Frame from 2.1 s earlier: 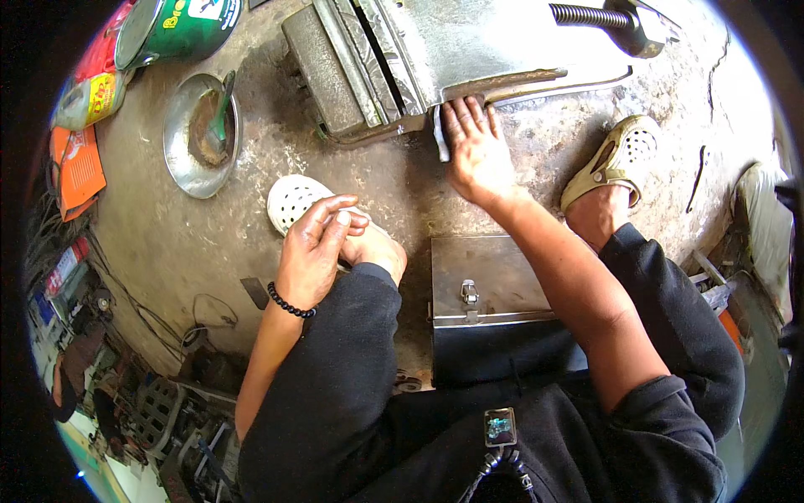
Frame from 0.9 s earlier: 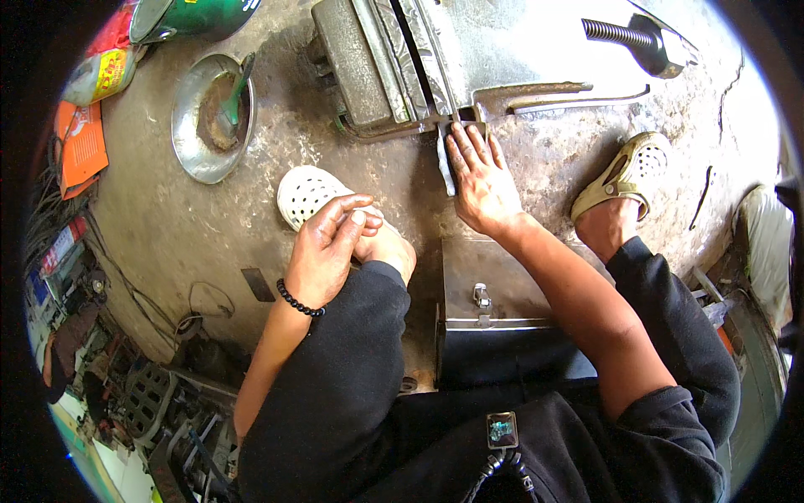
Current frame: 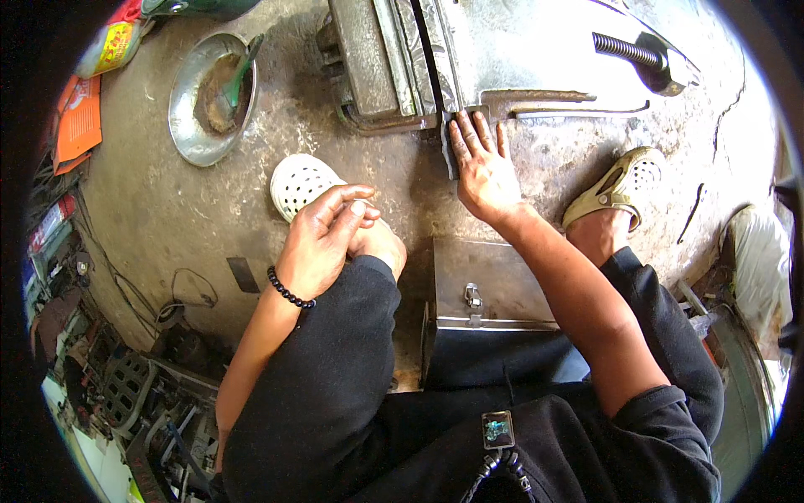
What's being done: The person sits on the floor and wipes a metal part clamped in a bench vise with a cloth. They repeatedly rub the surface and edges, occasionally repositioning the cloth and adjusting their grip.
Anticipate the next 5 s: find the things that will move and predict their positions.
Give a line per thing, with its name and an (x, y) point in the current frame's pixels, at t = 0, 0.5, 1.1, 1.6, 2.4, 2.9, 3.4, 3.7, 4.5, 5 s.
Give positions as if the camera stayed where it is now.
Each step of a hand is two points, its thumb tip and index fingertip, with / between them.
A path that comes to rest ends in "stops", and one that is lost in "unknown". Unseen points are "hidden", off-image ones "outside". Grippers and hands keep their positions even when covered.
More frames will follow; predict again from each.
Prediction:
gray sandpaper sheet: (451, 146) (444, 150) (446, 147) (449, 139) (478, 146) (473, 151) (468, 138) (460, 136) stops
right hand: (467, 167)/(454, 124) (461, 167)/(452, 122) (457, 163)/(452, 117) (458, 153)/(463, 113) (488, 170)/(482, 124) (482, 174)/(477, 130) (477, 166)/(475, 120) (466, 163)/(470, 113) (470, 168)/(477, 116) (466, 162)/(477, 111)

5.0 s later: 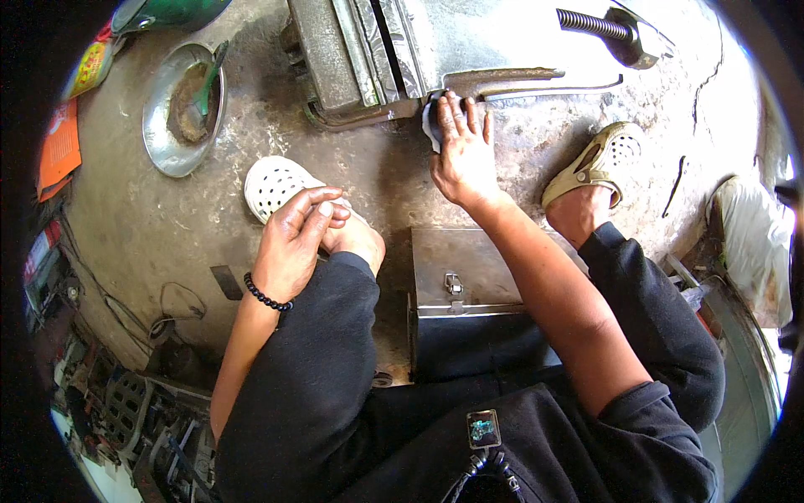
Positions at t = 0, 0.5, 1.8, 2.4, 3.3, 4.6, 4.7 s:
gray sandpaper sheet: (433, 121) (405, 118) (400, 132) (560, 108) outside hidden hidden
dark red rag: hidden hidden hidden hidden outside (503, 155) (496, 152)
left hand: (328, 204)/(339, 195) (320, 207)/(331, 195) (329, 204)/(339, 193) (349, 121)/(360, 113) (240, 104)/(253, 99) (280, 120)/(294, 105) (278, 126)/(292, 112)
right hand: (438, 150)/(446, 98) (415, 142)/(422, 94) (422, 162)/(415, 115) (584, 114)/(568, 93) outside (527, 150)/(528, 133) (507, 148)/(513, 127)

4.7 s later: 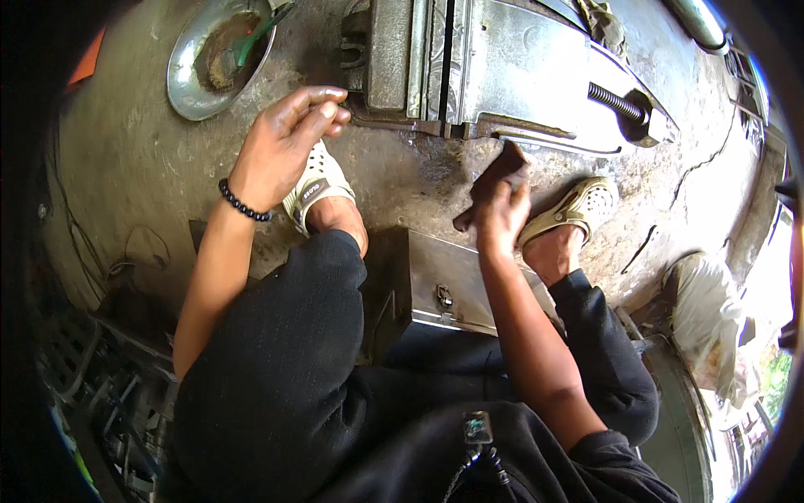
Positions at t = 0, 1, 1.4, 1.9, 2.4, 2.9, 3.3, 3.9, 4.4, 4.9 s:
dark red rag: (495, 181) (452, 158) (460, 134) (453, 183) (454, 127) (444, 181) (423, 183) (448, 142) (444, 136) (436, 139)
left hand: (330, 102)/(341, 93) (284, 157)/(298, 145) (287, 161)/(300, 150) (281, 168)/(293, 156) (281, 181)/(293, 170) (339, 182)/(347, 166) (412, 167)/(401, 162) (421, 169)/(430, 133) (408, 145)/(443, 123) (413, 149)/(436, 121)
right hand: (505, 180)/(515, 163) (457, 174)/(464, 146) (464, 152)/(468, 122) (464, 193)/(464, 161) (467, 147)/(466, 118) (443, 203)/(441, 180) (449, 171)/(455, 172) (459, 135)/(465, 136) (438, 145)/(453, 125) (433, 150)/(451, 120)

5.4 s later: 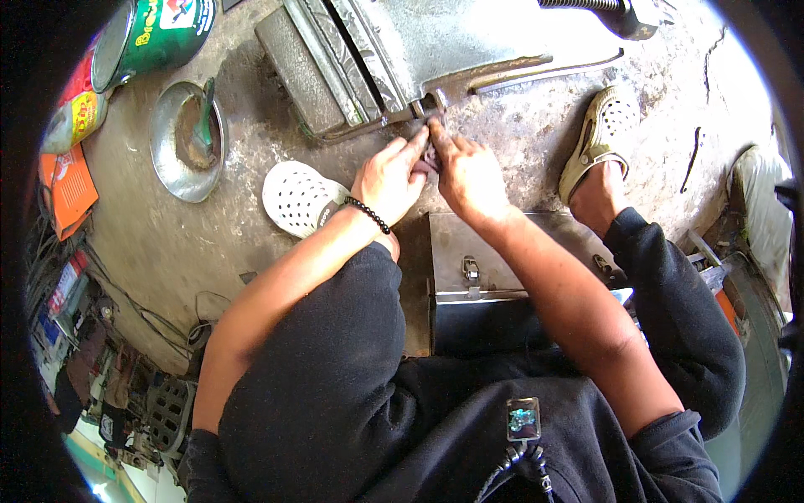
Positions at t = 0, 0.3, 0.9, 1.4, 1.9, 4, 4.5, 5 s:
dark red rag: (428, 153) (424, 133) (446, 129) (438, 128) (450, 169) outside outside hidden
dirty beige rag: hidden hidden hidden hidden hidden hidden outside (483, 177)
left hand: (416, 171)/(420, 130) (419, 157)/(406, 114) (431, 142)/(427, 103) (425, 145)/(422, 99) (436, 176)/(447, 136) (370, 172)/(372, 141) (334, 191)/(333, 165) (468, 182)/(478, 170)
right hand: (442, 161)/(435, 121) (435, 129)/(414, 101) (462, 127)/(449, 88) (445, 136)/(444, 93) (466, 163)/(462, 131) unknown

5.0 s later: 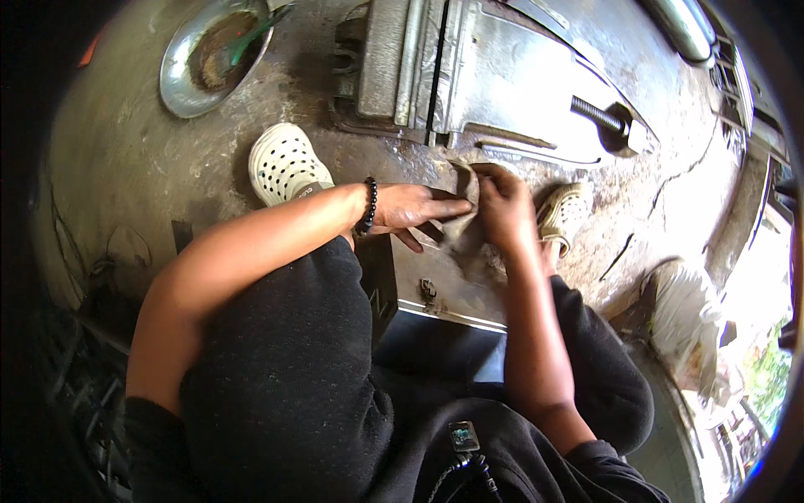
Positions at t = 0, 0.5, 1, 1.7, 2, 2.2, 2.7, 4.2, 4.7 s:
dirty beige rag: (465, 214) (429, 164) (430, 199) (426, 184) (435, 160) (428, 148) (417, 154) (432, 177) (500, 218)
left hand: (461, 212)/(459, 208) (430, 160)/(422, 154) (426, 197)/(426, 190) (417, 185)/(416, 174) (410, 166)/(410, 156) (405, 155)/(400, 141) (395, 168)/(394, 158) (416, 183)/(431, 179) (390, 143)/(396, 135)
right hand: (485, 180)/(476, 171) (445, 147)/(454, 133) (437, 201)/(448, 175) (435, 188)/(450, 156) (446, 161)/(462, 138) (423, 151)/(445, 136) (414, 165)/(432, 134) (438, 178)/(445, 173) (474, 208)/(486, 178)

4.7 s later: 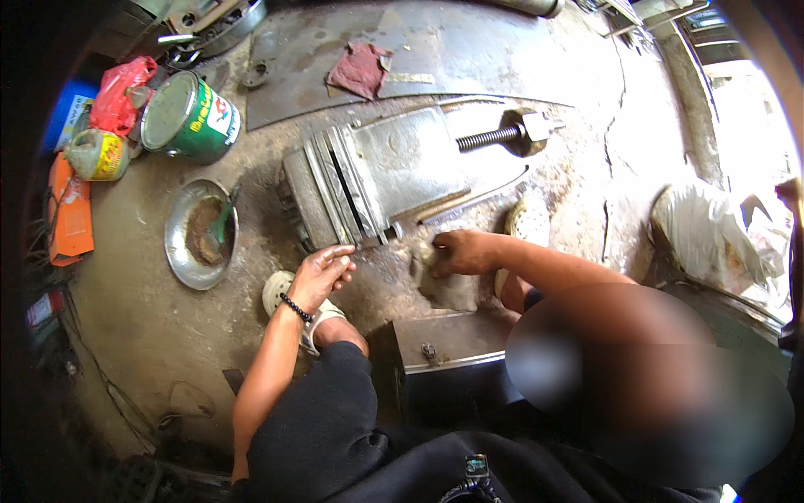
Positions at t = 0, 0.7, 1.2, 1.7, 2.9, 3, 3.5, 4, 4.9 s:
dark red rag: (359, 69) (359, 69) (359, 69) (359, 69) (375, 63) (377, 86) (370, 120) (366, 121) (376, 116)
dirty beige rag: (442, 273) (497, 74) (522, 67) (462, 41) (468, 44) stops
left hand: (349, 259)/(354, 249) (274, 278)/(275, 270) (275, 268)/(274, 260) (280, 280)/(276, 269) (282, 306)/(276, 291) (282, 306)/(276, 292) (284, 297)/(279, 284) (279, 318)/(273, 303) (281, 319)/(275, 307)
right hand: (430, 274)/(435, 245) (504, 60)/(502, 62) (529, 55)/(532, 52) (450, 46)/(470, 25) (376, 65)/(369, 61) (379, 88)/(374, 88) (399, 118)/(390, 125) (393, 119)/(389, 118) (407, 119)/(393, 121)

